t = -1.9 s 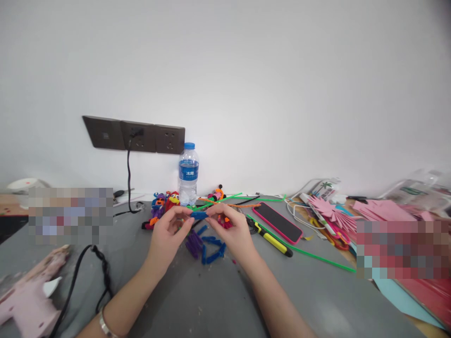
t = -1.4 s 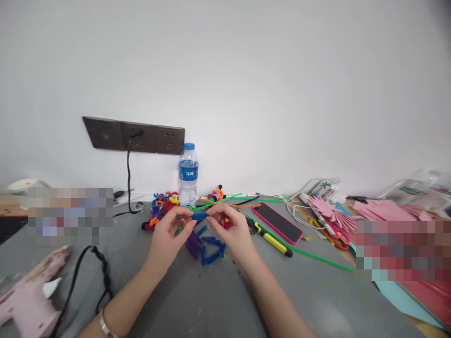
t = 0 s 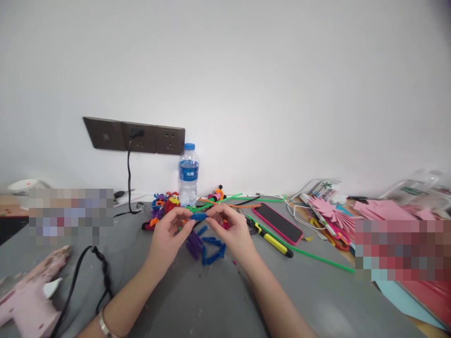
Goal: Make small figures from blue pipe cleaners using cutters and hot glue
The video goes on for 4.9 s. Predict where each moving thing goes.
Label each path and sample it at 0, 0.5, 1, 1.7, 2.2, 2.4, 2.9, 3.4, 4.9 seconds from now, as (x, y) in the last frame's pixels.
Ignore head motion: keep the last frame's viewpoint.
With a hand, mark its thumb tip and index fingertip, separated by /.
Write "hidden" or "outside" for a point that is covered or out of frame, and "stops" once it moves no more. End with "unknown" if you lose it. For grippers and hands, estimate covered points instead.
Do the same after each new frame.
right hand: (208, 219)/(207, 218) (208, 219)/(208, 218) (207, 220)/(208, 218) (205, 219)/(206, 218) (218, 207)/(212, 217) (216, 207)/(214, 215) (217, 206)/(217, 215) (217, 206)/(215, 216) (224, 202)/(222, 210)

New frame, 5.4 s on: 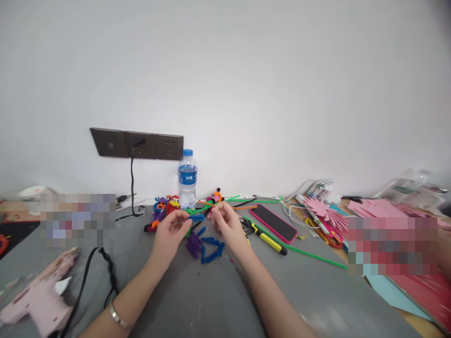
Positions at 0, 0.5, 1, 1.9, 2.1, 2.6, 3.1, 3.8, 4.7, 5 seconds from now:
right hand: (214, 207)/(213, 217) (202, 221)/(205, 216) stops

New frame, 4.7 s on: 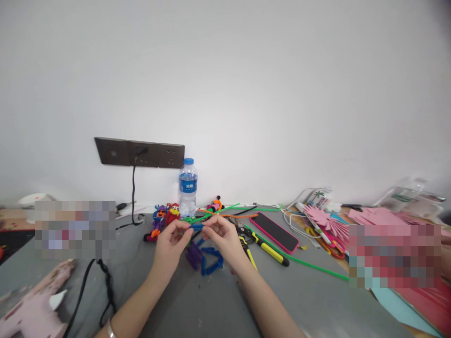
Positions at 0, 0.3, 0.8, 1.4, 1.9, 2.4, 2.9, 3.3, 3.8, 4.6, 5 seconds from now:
right hand: (203, 227)/(206, 228) (202, 227)/(206, 228) (204, 224)/(197, 226) (211, 220)/(198, 228) (201, 227)/(204, 226) (205, 226)/(206, 232) (206, 225)/(207, 231) (205, 226)/(206, 234) (206, 225)/(204, 230) (210, 221)/(209, 219) (202, 226)/(201, 224)

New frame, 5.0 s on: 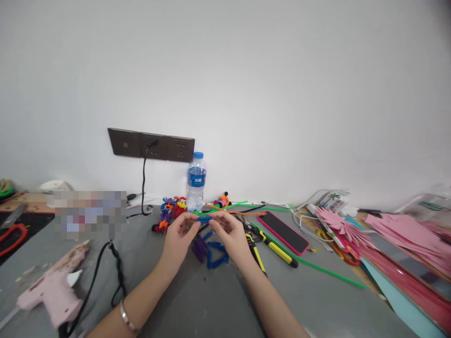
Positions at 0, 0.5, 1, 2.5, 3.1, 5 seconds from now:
right hand: (209, 220)/(208, 218) (211, 219)/(212, 218) (211, 218)/(212, 226) (213, 218)/(212, 222) (213, 216)/(214, 223) (55, 302)/(72, 252)

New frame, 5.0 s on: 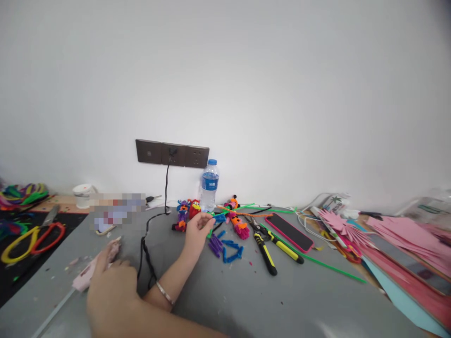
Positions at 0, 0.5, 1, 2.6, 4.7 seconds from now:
small blue pipe cleaner bundle: (219, 219) (212, 213) (206, 207) (210, 208) (224, 221)
pink hot glue gun: (95, 268) (212, 187) (237, 221) hidden (102, 219)
right hand: (102, 286)/(110, 246) (209, 200)/(199, 208) (231, 226)/(226, 234) unknown

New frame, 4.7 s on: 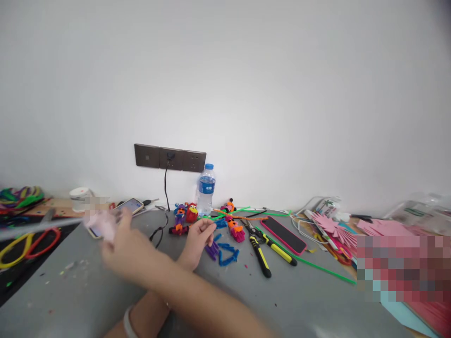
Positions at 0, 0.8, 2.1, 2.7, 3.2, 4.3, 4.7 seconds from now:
small blue pipe cleaner bundle: (221, 224) (208, 215) (220, 222) (218, 222) (220, 224) (218, 219) (219, 219)
pink hot glue gun: (101, 223) (98, 265) stops
right hand: (104, 249)/(126, 211) (213, 223)/(207, 214) (231, 220)/(226, 223) (231, 214)/(229, 221) (227, 219)/(229, 224) (220, 223)/(220, 223) (222, 220)/(222, 222)

